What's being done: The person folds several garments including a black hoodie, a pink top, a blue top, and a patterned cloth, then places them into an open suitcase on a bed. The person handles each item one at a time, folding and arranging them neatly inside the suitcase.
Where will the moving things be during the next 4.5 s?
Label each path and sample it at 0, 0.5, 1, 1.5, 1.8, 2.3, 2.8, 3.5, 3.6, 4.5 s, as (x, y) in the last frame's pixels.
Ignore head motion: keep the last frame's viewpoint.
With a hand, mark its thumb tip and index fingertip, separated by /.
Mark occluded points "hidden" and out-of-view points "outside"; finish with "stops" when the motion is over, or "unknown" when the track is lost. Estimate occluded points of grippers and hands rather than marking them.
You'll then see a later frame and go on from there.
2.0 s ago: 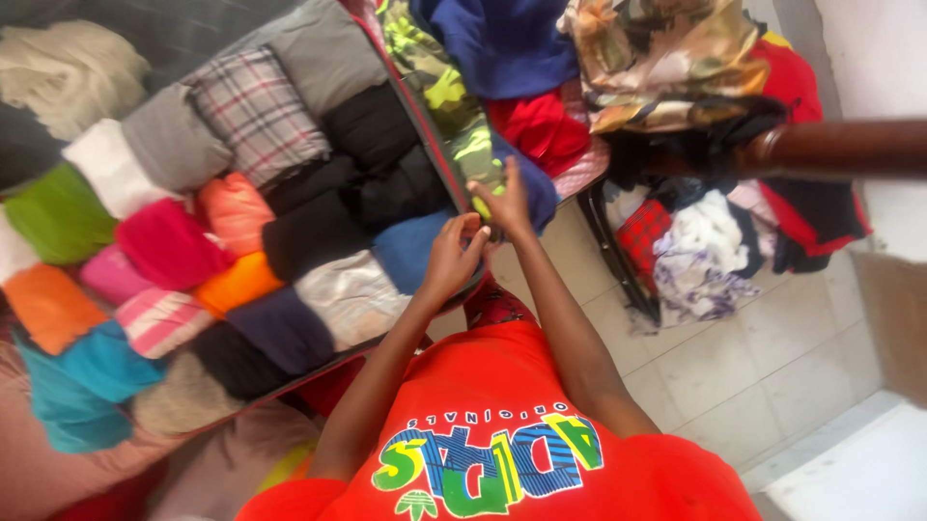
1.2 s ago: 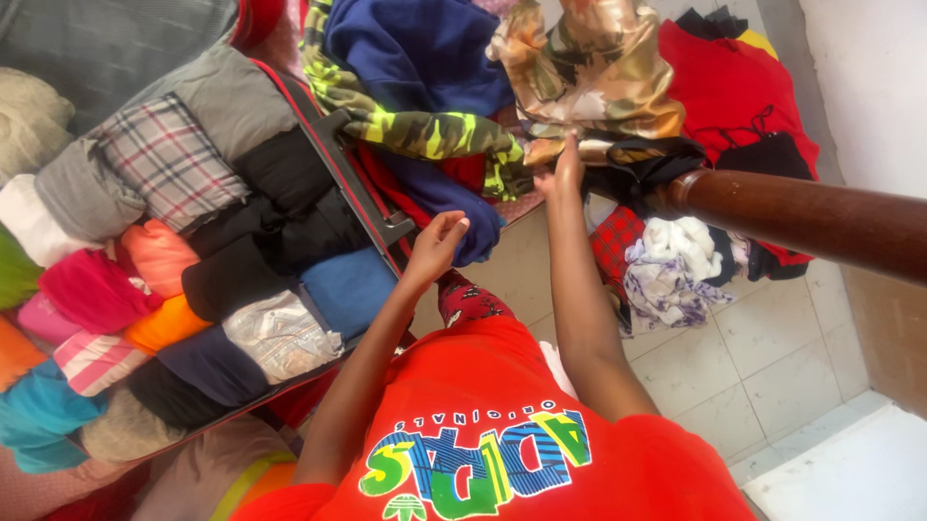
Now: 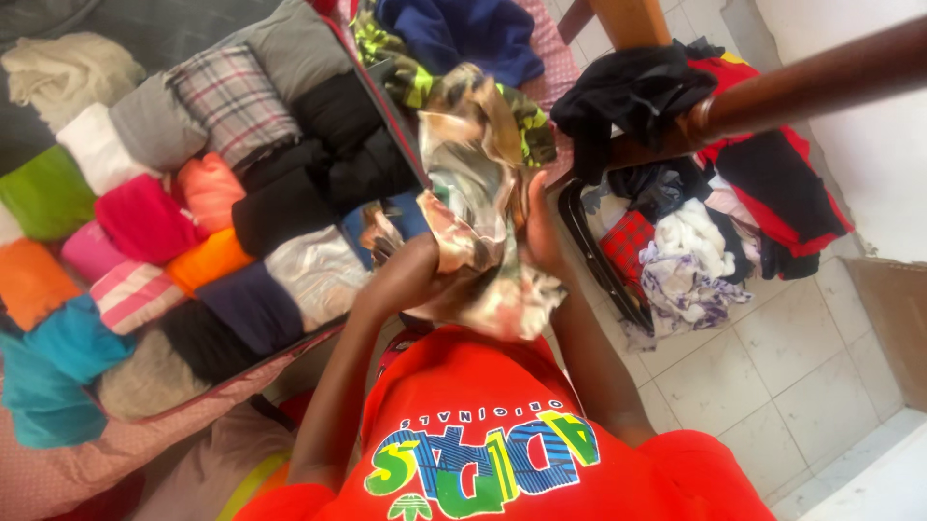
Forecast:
beige patterned satin cloth: (475, 203) (453, 351) (489, 365) (523, 401) (578, 477) (538, 474) (493, 496) outside outside outside
left hand: (458, 276)/(462, 257) (428, 362)/(440, 327) (387, 383)/(395, 337) (419, 412)/(419, 392) (472, 448)/(423, 392) (437, 453)/(401, 410) (427, 445)/(425, 432) (370, 513)/(369, 506) (373, 518)/(369, 511) outside
right hand: (540, 185)/(507, 179) (532, 334)/(492, 280) (602, 286)/(584, 265) (616, 299)/(619, 274) (629, 396)/(626, 371) (581, 404)/(576, 392) (562, 394)/(562, 387) (557, 448)/(544, 429) (552, 438)/(549, 420) (582, 457)/(558, 423)

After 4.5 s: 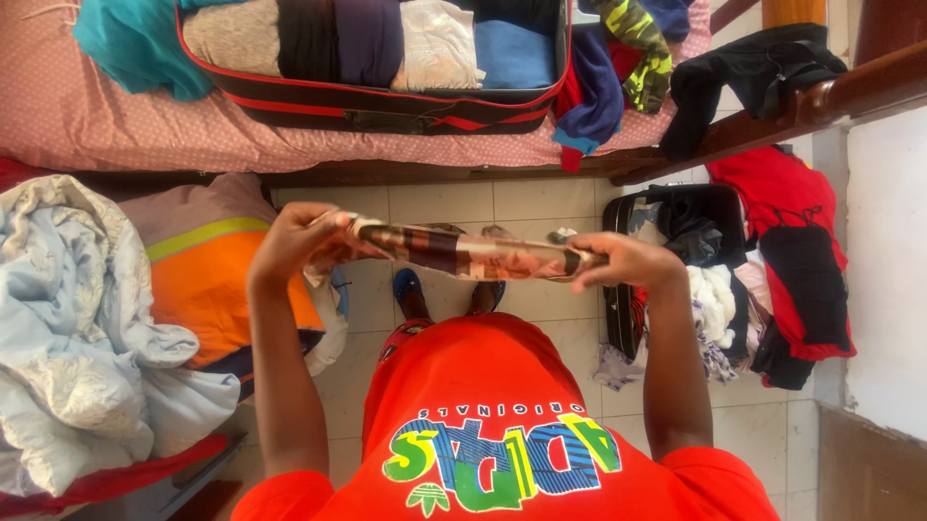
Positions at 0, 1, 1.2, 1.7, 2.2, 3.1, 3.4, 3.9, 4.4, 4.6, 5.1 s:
beige patterned satin cloth: (466, 253) (468, 212) (462, 239) (472, 250) (469, 229) (472, 198) (463, 238) (456, 198) (465, 178) (472, 172) (462, 175)
left hand: (344, 219)/(352, 234) (460, 253)/(460, 233) (451, 271)/(426, 182) (456, 250)/(455, 256) (423, 228)/(433, 243) (488, 231)/(471, 179) (459, 255)/(443, 190) (455, 206)/(465, 210) (456, 201)/(452, 182) (436, 185)/(405, 143) (472, 240)/(477, 230)
right hand: (579, 287)/(567, 259) (470, 214)/(468, 211) (492, 269)/(480, 256) (525, 255)/(516, 241) (520, 209)/(509, 208) (460, 212)/(465, 209) (488, 213)/(482, 224) (490, 207)/(506, 196) (475, 214)/(466, 211) (478, 203)/(468, 200) (476, 215)/(469, 218)

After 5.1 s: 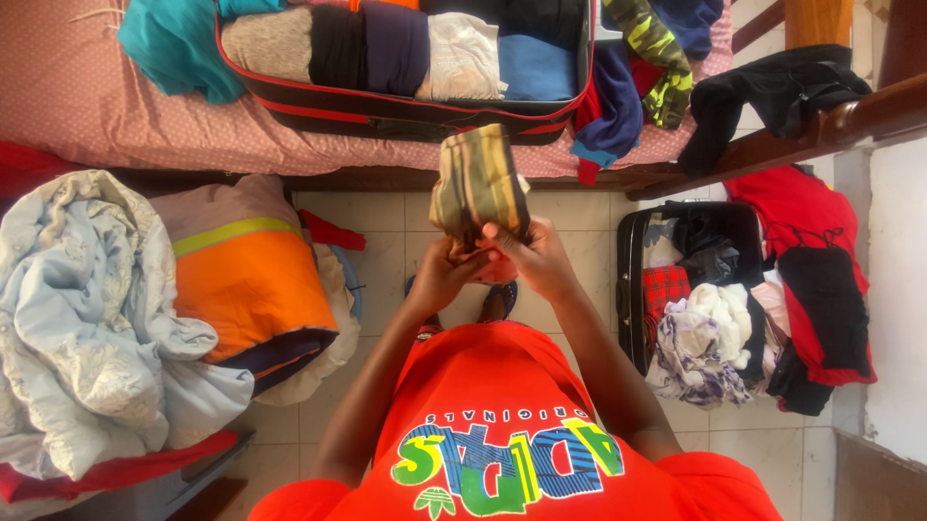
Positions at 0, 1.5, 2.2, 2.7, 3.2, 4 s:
beige patterned satin cloth: (479, 191) (513, 213) (500, 239) (520, 232) (524, 252) (469, 123)
left hand: (486, 254)/(490, 245) (445, 231)/(464, 240) (457, 211)/(500, 214) (512, 226)/(522, 222) (513, 232)/(523, 230) (438, 135)/(460, 134)
right hand: (492, 230)/(484, 233) (518, 210)/(515, 204) (519, 232)/(508, 226) (536, 268)/(564, 199) (546, 257)/(543, 238) (481, 123)/(471, 117)

